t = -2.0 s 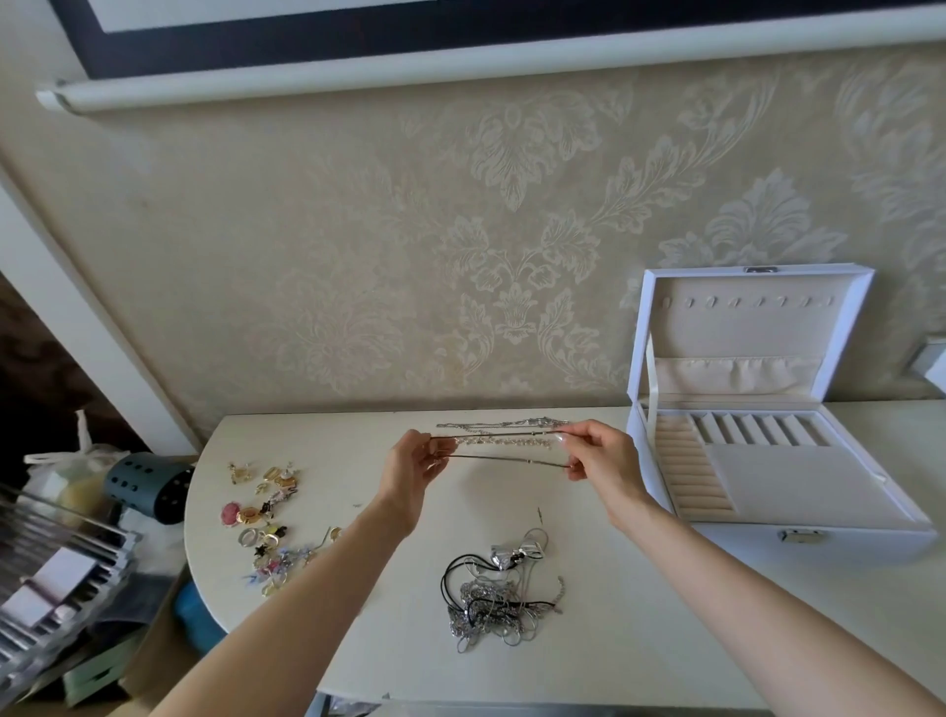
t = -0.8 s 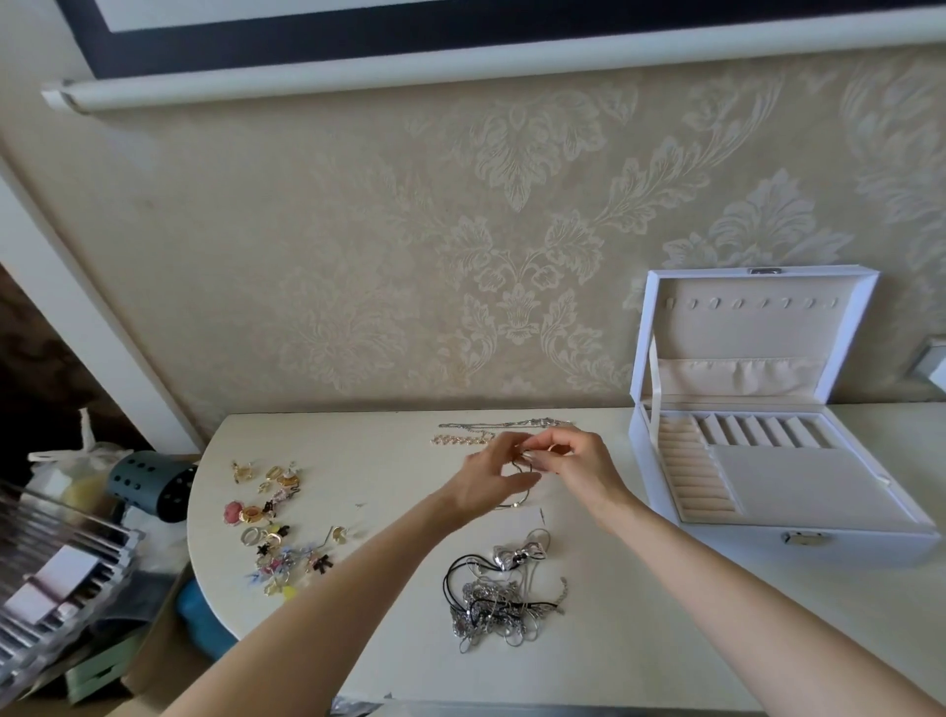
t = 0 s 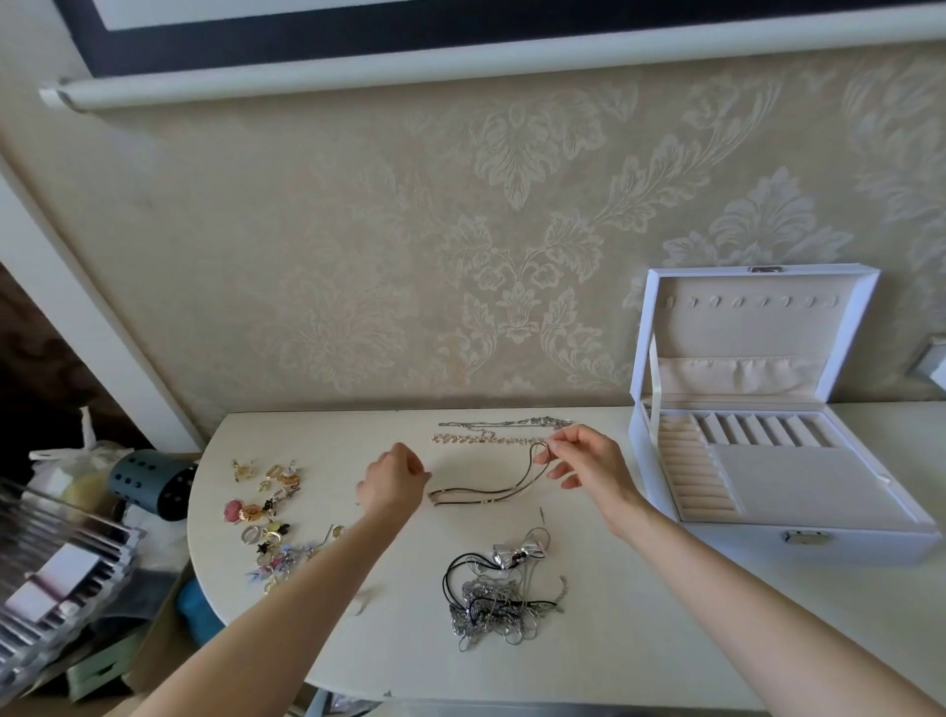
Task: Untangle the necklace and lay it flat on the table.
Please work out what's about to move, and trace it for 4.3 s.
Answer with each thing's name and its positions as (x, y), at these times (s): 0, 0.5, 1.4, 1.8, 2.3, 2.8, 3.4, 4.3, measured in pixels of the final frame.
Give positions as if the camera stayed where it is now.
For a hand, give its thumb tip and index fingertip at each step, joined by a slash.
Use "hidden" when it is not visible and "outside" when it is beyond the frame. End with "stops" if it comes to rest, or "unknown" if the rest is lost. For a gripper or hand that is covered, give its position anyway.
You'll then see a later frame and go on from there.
thin bronze necklace: (495, 489) (498, 492) (499, 464) (483, 461) (491, 485) (526, 482) (509, 445) (500, 456)
left hand: (422, 469)/(414, 469) (439, 494)/(436, 489) (478, 456)/(478, 452) (416, 456)/(419, 453) (471, 436)/(477, 431) (541, 459)/(534, 449) (439, 451)/(452, 457) (429, 455)/(423, 447)
right hand: (554, 446)/(549, 448) (552, 479)/(548, 472) (512, 473)/(509, 492) (546, 467)/(540, 487) (543, 479)/(534, 473) (509, 428)/(507, 439) (571, 435)/(574, 446) (573, 457)/(568, 451)

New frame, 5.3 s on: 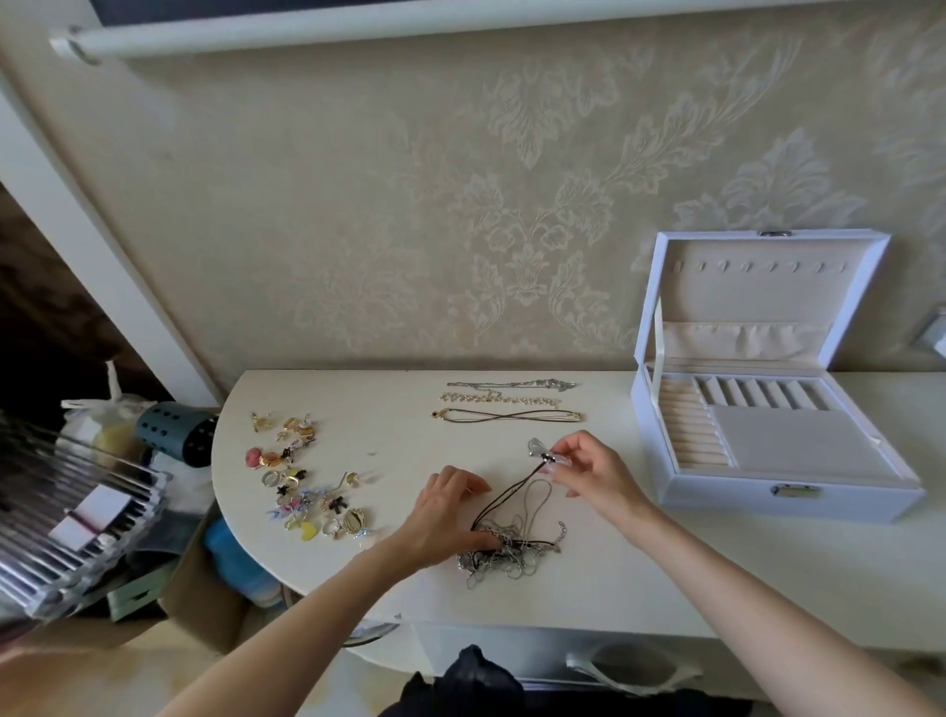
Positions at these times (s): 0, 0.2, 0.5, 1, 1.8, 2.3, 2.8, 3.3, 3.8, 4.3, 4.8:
black cord necklace with silver pendant: (506, 494) (504, 492) (503, 488) (505, 476) (505, 447) (502, 453) (515, 445) (517, 425) (503, 423) (497, 445) (478, 398)
left hand: (500, 541)/(487, 490) (502, 518)/(493, 491) (489, 493)/(484, 494) (491, 484)/(495, 495) (488, 457)/(495, 466) (508, 449)/(502, 460) (477, 441)/(478, 459) (446, 449)/(445, 458) (497, 438)/(490, 418) (498, 413)/(489, 408) (418, 408)/(412, 415)
right hand: (546, 471)/(553, 460) (543, 466)/(546, 455) (539, 463)/(543, 457) (552, 478)/(553, 459) (540, 454)/(531, 451) (514, 464)/(493, 430) (543, 444)/(541, 459) (542, 464)/(552, 456) (525, 440)/(534, 426) (500, 433)/(509, 404) (530, 385)/(518, 406)

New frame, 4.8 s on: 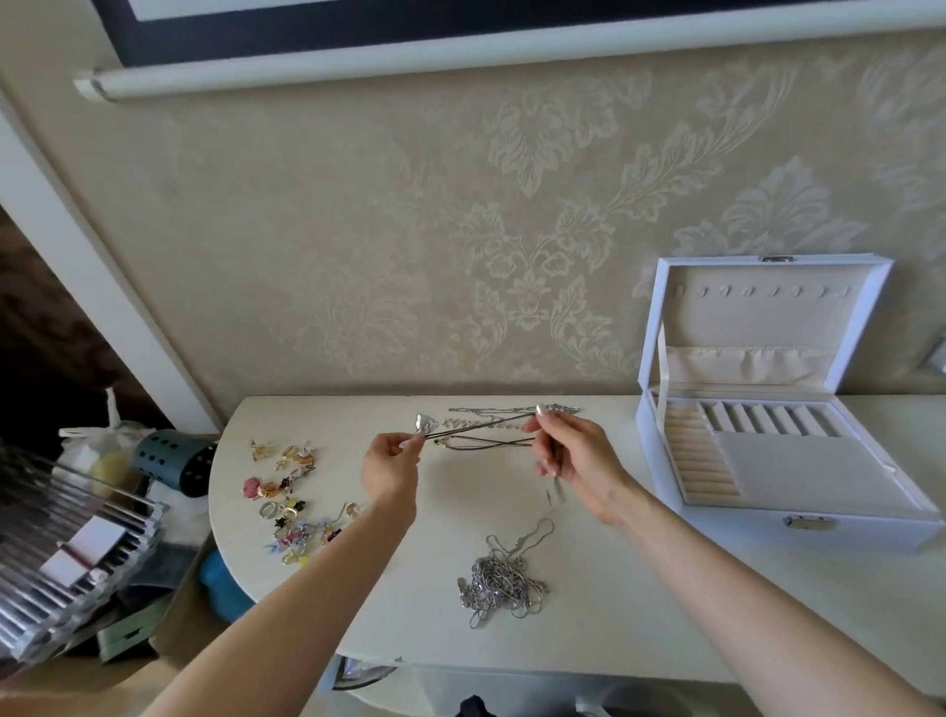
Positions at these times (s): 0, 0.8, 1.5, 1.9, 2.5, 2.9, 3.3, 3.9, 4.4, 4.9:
black cord necklace with silver pendant: (480, 426) (499, 455) (502, 453) (510, 457) stops
cross pendant necklace: hidden hidden hidden hidden hidden hidden (526, 554) (519, 550) (514, 546) (513, 533)
left hand: (420, 436)/(413, 443) (409, 453)/(406, 453) (419, 443)/(391, 455) (468, 493)/(444, 505) (502, 596)/(478, 560) (507, 552)/(490, 539) (517, 535)/(508, 536) (504, 525)/(496, 529) (501, 519)/(492, 525) (496, 511)/(488, 520)
right hand: (534, 413)/(521, 435) (595, 459)/(595, 466) (612, 485)/(591, 464) (522, 534)/(524, 523) (546, 563)/(539, 562) (545, 565)/(545, 567) (545, 553)/(547, 553) (524, 553)/(500, 526) (530, 533)/(523, 523) (528, 518)/(532, 528)

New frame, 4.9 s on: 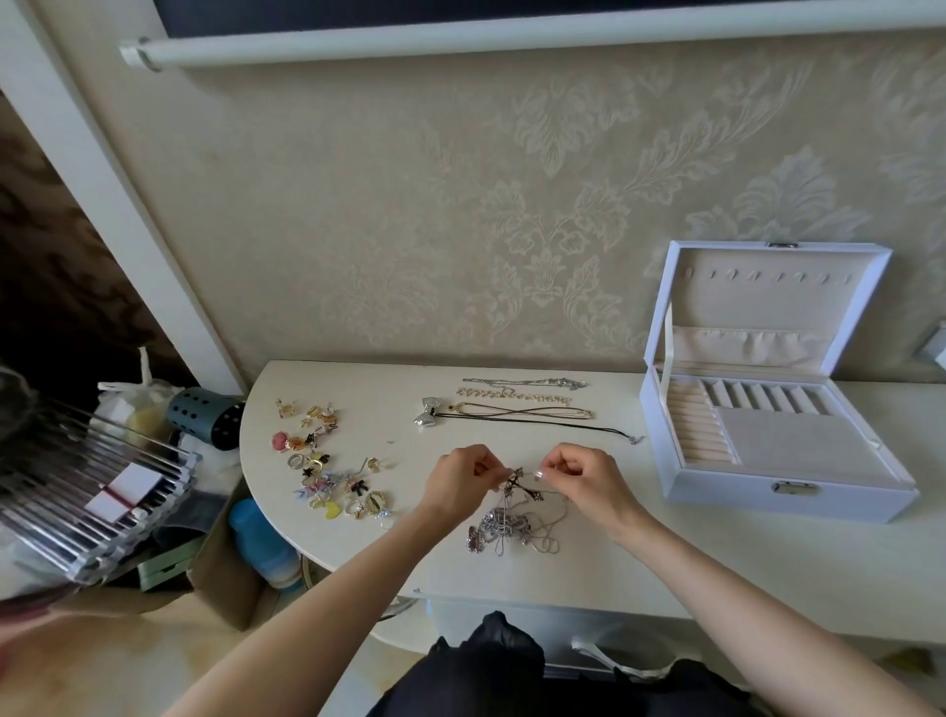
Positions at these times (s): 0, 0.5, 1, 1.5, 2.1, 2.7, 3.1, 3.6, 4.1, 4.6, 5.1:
cross pendant necklace: (522, 488) (534, 499) (522, 482) (517, 481) (519, 463) (520, 456) (548, 456) (563, 466) (606, 469) hidden hidden
left hand: (507, 468)/(499, 477) (519, 484)/(513, 488) (511, 465)/(507, 472) (509, 464)/(500, 472) (512, 455)/(508, 468) (512, 467)/(510, 477) (506, 469)/(507, 481) (502, 469)/(502, 481) (510, 477)/(510, 483) (528, 483)/(525, 484) (518, 486)/(510, 477)
right hand: (536, 475)/(540, 483) (534, 457)/(536, 465) (551, 497)/(523, 480) (544, 487)/(535, 483) (533, 469)/(531, 466) (534, 452)/(533, 455) (553, 426)/(550, 442) (554, 448)/(558, 469) (600, 477)/(602, 474) (582, 496)/(554, 466) (533, 484)/(532, 487)

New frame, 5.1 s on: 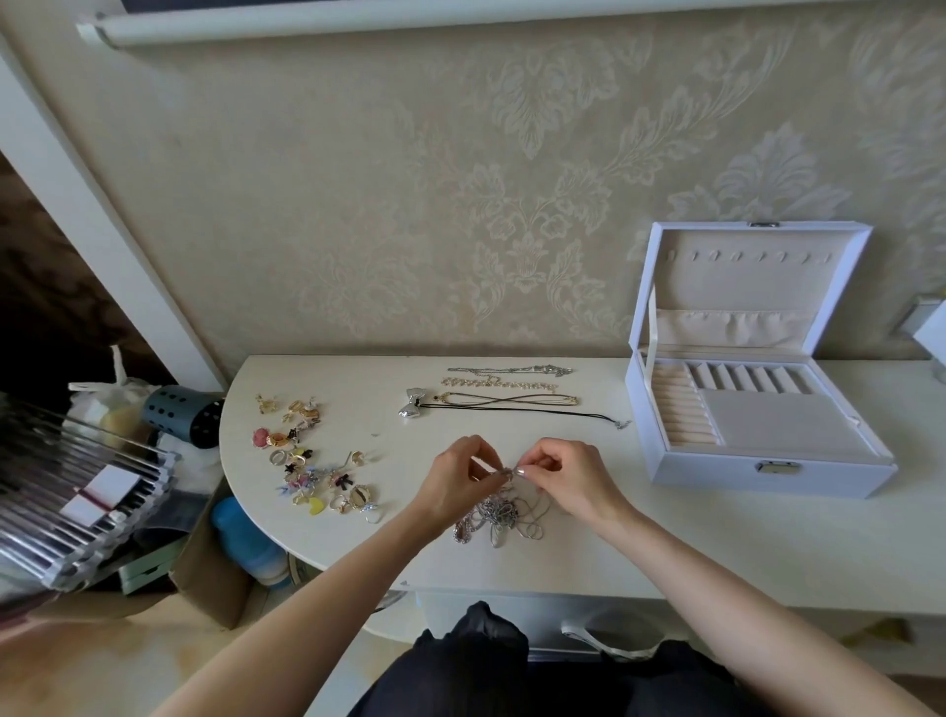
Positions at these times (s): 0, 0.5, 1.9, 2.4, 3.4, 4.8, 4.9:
left hand: (504, 474)/(496, 466) (496, 461)/(495, 465) (511, 472)/(502, 468) (495, 478)/(502, 464) (481, 466)/(484, 469) (489, 449)/(486, 459) (488, 449)/(484, 459)
right hand: (519, 472)/(518, 475) (516, 472)/(517, 471) (504, 454)/(505, 459) (513, 474)/(506, 460) (516, 455)/(525, 473) (521, 459)/(522, 465) (520, 462)/(518, 464)

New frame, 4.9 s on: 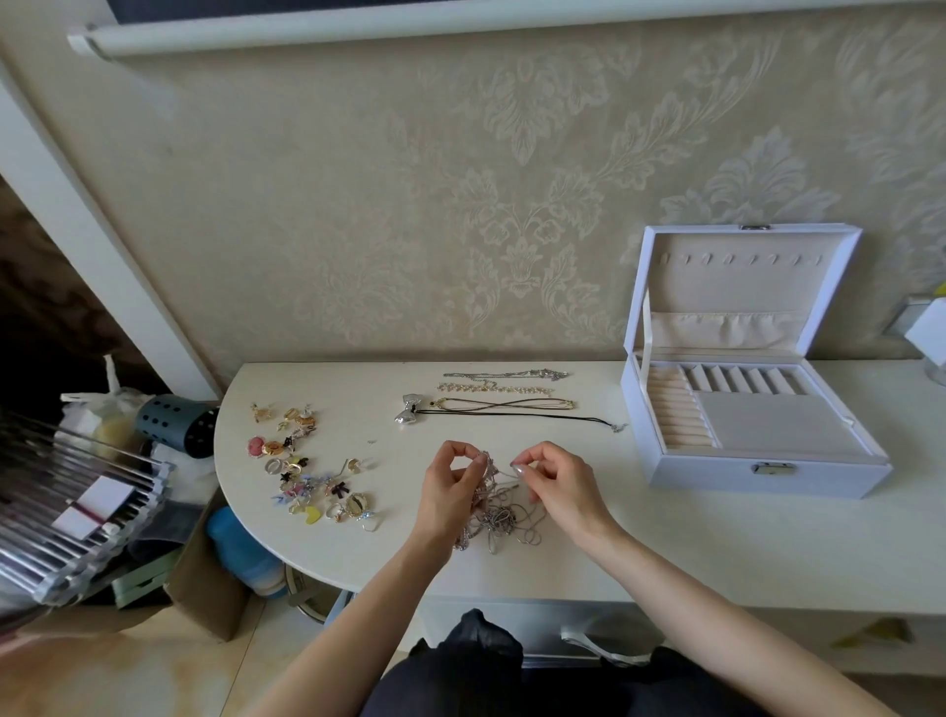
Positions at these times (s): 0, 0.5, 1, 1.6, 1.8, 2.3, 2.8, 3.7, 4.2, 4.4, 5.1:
silver link chain: hidden hidden (497, 478) (495, 461) (510, 450) (490, 451) (482, 443) (485, 452) (471, 458) (482, 475) (492, 474)
left hand: (484, 455)/(481, 465) (475, 459)/(473, 465) (471, 472)/(470, 477) (465, 464)/(474, 460) (507, 457)/(502, 459) (473, 436)/(474, 447) (448, 423)/(452, 427) (452, 433)/(457, 455) (452, 433)/(460, 455) (466, 432)/(474, 452) (478, 432)/(495, 440)
right hand: (517, 468)/(515, 469) (509, 504)/(492, 485) (513, 472)/(517, 478) (526, 452)/(526, 451) (518, 439)/(516, 442) (502, 464)/(506, 467) (520, 465)/(525, 489) (525, 461)/(525, 474) (531, 462)/(525, 448) (517, 493)/(507, 471) (511, 491)/(504, 473)

